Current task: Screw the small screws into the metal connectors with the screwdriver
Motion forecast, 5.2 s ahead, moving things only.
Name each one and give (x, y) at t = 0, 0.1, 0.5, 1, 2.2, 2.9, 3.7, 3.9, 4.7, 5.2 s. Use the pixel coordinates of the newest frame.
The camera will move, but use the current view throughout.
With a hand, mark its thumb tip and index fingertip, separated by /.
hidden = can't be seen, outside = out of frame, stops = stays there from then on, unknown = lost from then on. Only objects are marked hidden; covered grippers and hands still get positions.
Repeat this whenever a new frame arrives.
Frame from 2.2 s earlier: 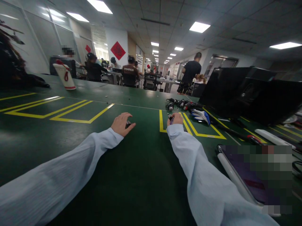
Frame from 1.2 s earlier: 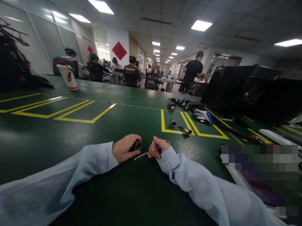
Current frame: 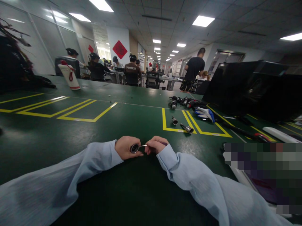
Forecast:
round metal connector: (134, 149) (134, 148) (136, 140) (138, 134) (136, 136) (136, 134) (136, 133) (136, 133) (136, 135) (138, 137)
purple-handled screwdriver: (151, 145) (151, 144) (152, 143) (154, 137) (152, 137) (151, 139) (148, 144) (153, 140) (152, 136) (154, 138)
left hand: (142, 155)/(137, 150) (142, 155)/(137, 150) (142, 144)/(139, 142) (143, 139)/(140, 136) (141, 137)/(140, 138) (141, 135)/(138, 136) (142, 134)/(138, 135) (142, 135)/(139, 135) (142, 138)/(140, 138) (146, 144)/(141, 140)
right hand: (148, 143)/(148, 146) (148, 142)/(149, 145) (145, 139)/(145, 144) (147, 133)/(148, 136) (149, 132)/(149, 135) (145, 135)/(144, 139) (140, 144)/(141, 146) (145, 138)/(144, 141) (149, 133)/(148, 137) (154, 128)/(152, 138)

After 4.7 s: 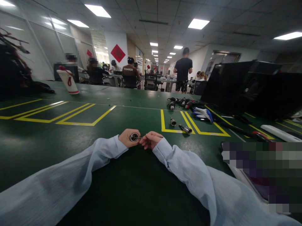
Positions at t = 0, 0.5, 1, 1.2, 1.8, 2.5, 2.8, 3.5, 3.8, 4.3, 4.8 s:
round metal connector: (134, 137) (136, 139) (138, 151) (137, 151) (136, 148) (134, 145) (137, 148) (133, 141) (133, 139) (134, 142) (133, 144)
purple-handled screwdriver: (150, 138) (152, 140) (155, 140) (157, 137) (159, 132) (154, 143) (154, 143) (152, 142) (158, 140) (148, 149) (143, 153)
small screw: hidden hidden hidden hidden (144, 159) hidden hidden hidden (143, 150) hidden hidden
left hand: (140, 141)/(138, 140) (144, 146)/(139, 143) (145, 154)/(141, 153) (146, 161)/(139, 159) (138, 161)/(136, 154) (137, 149)/(137, 145) (140, 154)/(140, 146) (138, 147)/(138, 137) (136, 144)/(135, 135) (137, 144)/(137, 137) (137, 143)/(137, 139)
right hand: (146, 135)/(146, 139) (151, 130)/(150, 140) (157, 126)/(160, 138) (159, 126)/(161, 137) (156, 129)/(156, 129) (151, 138)/(152, 146) (147, 140)/(150, 148) (146, 141)/(149, 147) (153, 135)/(154, 141) (143, 149)/(140, 150) (140, 155)/(137, 154)

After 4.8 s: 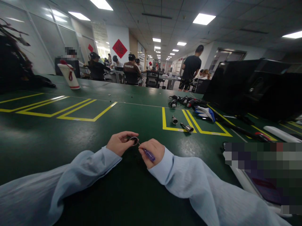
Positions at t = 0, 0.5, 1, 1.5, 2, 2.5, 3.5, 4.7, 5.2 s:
purple-handled screwdriver: (144, 151) (144, 152) (143, 154) (154, 143) (151, 145) (149, 141) (146, 148) (150, 147) (149, 149)
right hand: (141, 152)/(138, 152) (141, 153)/(138, 152) (140, 154)/(137, 154) (148, 138)/(148, 148) (144, 143)/(145, 151) (143, 142)/(145, 147) (143, 149)/(140, 150) (143, 146)/(143, 152) (142, 148)/(143, 155)

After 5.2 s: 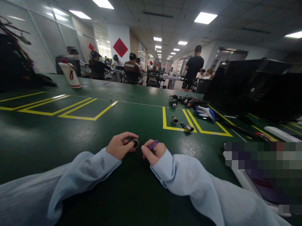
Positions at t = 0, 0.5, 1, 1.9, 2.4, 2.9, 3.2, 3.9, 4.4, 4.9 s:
round metal connector: (134, 144) (134, 152) (135, 153) (139, 156) (138, 154) (135, 146) (133, 143) (134, 144) (134, 144) (133, 140)
purple-handled screwdriver: (149, 148) (151, 147) (150, 148) (153, 144) (155, 142) (156, 142) (156, 142) (157, 143) (151, 151) (157, 139)
small screw: hidden hidden hidden hidden hidden hidden (138, 150) (143, 173) (143, 174) hidden
left hand: (139, 143)/(138, 138) (136, 152)/(138, 146) (136, 153)/(138, 147) (140, 156)/(143, 149) (140, 154)/(142, 147) (137, 149)/(137, 140) (135, 147)/(135, 137) (135, 147)/(135, 138) (136, 148)/(135, 138) (135, 143)/(133, 135)
right hand: (143, 147)/(143, 154) (144, 145)/(144, 152) (143, 147)/(144, 155) (147, 142)/(148, 148) (149, 139)/(151, 147) unknown

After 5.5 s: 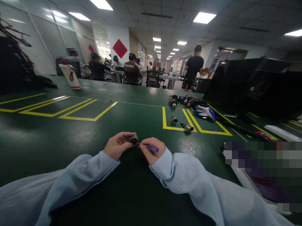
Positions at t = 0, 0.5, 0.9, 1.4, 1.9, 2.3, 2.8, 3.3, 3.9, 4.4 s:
round metal connector: (134, 140) (134, 138) (133, 139) (134, 140) (135, 142) (136, 142) (140, 130) stops
purple-handled screwdriver: (148, 147) (152, 139) (149, 143) (144, 152) (142, 158) (143, 156) (146, 141) (152, 137) (153, 134) (150, 137)
left hand: (136, 144)/(134, 135) (136, 141)/(134, 133) (135, 140)/(134, 133) (136, 141)/(138, 135) (135, 142)/(139, 136) (133, 142)/(139, 136) (138, 130)/(141, 126) (141, 132)/(142, 125) stops
right hand: (142, 147)/(139, 149) (145, 138)/(144, 138) (142, 141)/(140, 141) (140, 152)/(135, 149) (139, 156)/(135, 155) (138, 155)/(135, 154) (143, 140)/(140, 139) (146, 135)/(145, 135) (147, 132)/(146, 133) (146, 136)/(143, 134)

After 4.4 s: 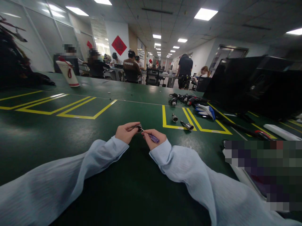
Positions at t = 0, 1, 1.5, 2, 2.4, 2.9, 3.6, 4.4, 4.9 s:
round metal connector: (139, 129) (139, 130) (140, 130) (139, 130) (138, 130) (131, 118) (131, 116) (136, 125) (139, 131)
purple-handled screwdriver: (150, 136) (147, 137) (148, 137) (149, 137) (148, 137) (154, 130) (154, 131) (155, 131) (152, 136)
left hand: (140, 128)/(140, 123) (139, 128)/(141, 125) (140, 129)/(141, 124) (139, 129)/(141, 125) (139, 129)/(140, 124) (135, 123)/(134, 114) (137, 119)/(133, 114) (143, 128)/(137, 128) (145, 134)/(141, 134)
right hand: (145, 134)/(142, 133) (144, 136)/(140, 135) (145, 136)/(140, 135) (145, 135)/(140, 134) (145, 135)/(141, 135) (147, 130)/(146, 130) (146, 128)/(147, 131) (152, 129)/(152, 130) (146, 133)/(145, 136)

